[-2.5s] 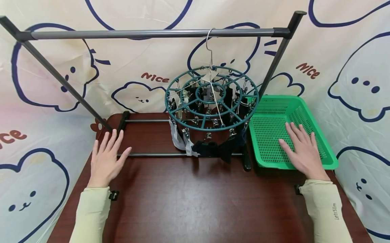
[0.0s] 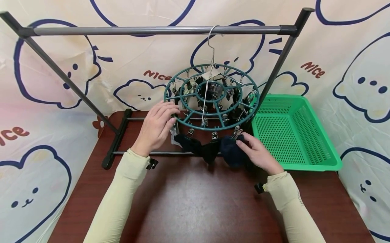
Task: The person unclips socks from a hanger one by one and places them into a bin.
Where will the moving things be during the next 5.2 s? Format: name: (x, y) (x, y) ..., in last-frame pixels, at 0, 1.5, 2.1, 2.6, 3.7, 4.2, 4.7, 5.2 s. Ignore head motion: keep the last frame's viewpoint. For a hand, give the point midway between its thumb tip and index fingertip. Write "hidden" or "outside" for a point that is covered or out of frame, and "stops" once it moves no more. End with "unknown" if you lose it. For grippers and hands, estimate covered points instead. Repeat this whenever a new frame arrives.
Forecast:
navy blue sock: (232, 152) (217, 160) (214, 159) (213, 160) (212, 161) stops
left hand: (173, 115) (214, 139) (213, 138) (214, 139) (212, 140) stops
right hand: (232, 142) (212, 150) (207, 148) (207, 147) (204, 155) (204, 156) (203, 157) (205, 160)

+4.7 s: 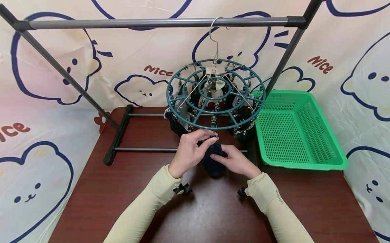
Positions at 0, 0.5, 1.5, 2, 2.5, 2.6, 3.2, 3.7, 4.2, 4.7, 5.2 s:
navy blue sock: (214, 161) (214, 161) (224, 164) (235, 158) (260, 146) (267, 142) (286, 118) (288, 106) (283, 101) (278, 104) (274, 107)
right hand: (205, 155) (206, 158) (216, 160) (228, 156) (256, 143) (263, 137) (282, 110) (284, 99) (282, 96) (276, 98) (277, 101)

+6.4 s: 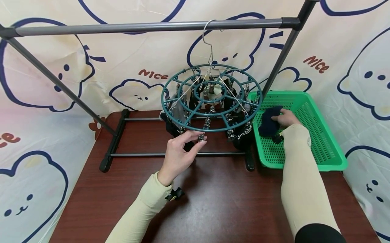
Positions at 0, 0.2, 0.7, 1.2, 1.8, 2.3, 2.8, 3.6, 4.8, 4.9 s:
navy blue sock: (270, 122) (271, 123) (272, 124) (273, 127) stops
black sock with white stripes: (243, 138) (243, 138) (243, 138) (243, 138) (243, 138) (243, 138) (243, 138) (243, 138) (215, 155) (214, 155)
left hand: (201, 138) (201, 138) (201, 138) (200, 139) (200, 139) (199, 139) (197, 138) (182, 131) (166, 117) (165, 117)
right hand: (273, 112) (275, 114) (278, 116) (273, 120) (273, 125) (273, 125) (275, 107) (260, 124) (215, 149) (210, 152)

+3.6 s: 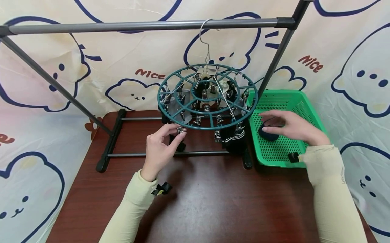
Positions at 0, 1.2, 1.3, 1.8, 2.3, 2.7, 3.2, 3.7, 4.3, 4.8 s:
black sock with white stripes: (235, 140) (213, 153) (212, 154) (208, 160) stops
left hand: (180, 131) (163, 116) (163, 116) (161, 117) (160, 117) (187, 140) (204, 137) (206, 138) (206, 138) (207, 141)
right hand: (257, 123) (212, 148) (208, 151) (199, 154) (199, 151) (198, 150) stops

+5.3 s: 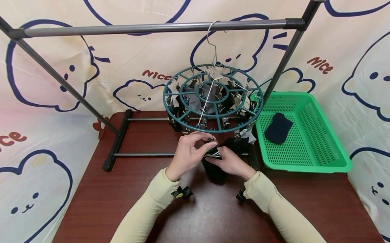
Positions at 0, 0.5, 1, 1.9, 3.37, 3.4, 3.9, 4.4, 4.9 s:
black sock with white stripes: (215, 165) (213, 169) (214, 169) (221, 166) (304, 101) (304, 100) (301, 94) (287, 106) (277, 121)
right hand: (201, 156) (209, 160) (210, 160) (212, 158) (301, 89) (301, 88) (297, 82) (285, 94) (274, 118)

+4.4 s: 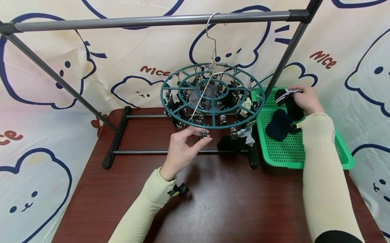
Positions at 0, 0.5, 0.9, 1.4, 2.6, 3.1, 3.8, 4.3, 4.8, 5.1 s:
black sock with white stripes: (289, 103) (278, 118) (274, 119) (274, 121) (273, 122) (273, 122) (275, 124) (281, 126) stops
left hand: (206, 137) (205, 137) (205, 136) (206, 136) (204, 136) (203, 136) (200, 134) (194, 132) (185, 129) (181, 128)
right hand: (286, 90) (275, 114) (273, 118) (271, 116) (271, 117) (269, 119) (269, 112) (269, 100) (239, 144) (221, 146)

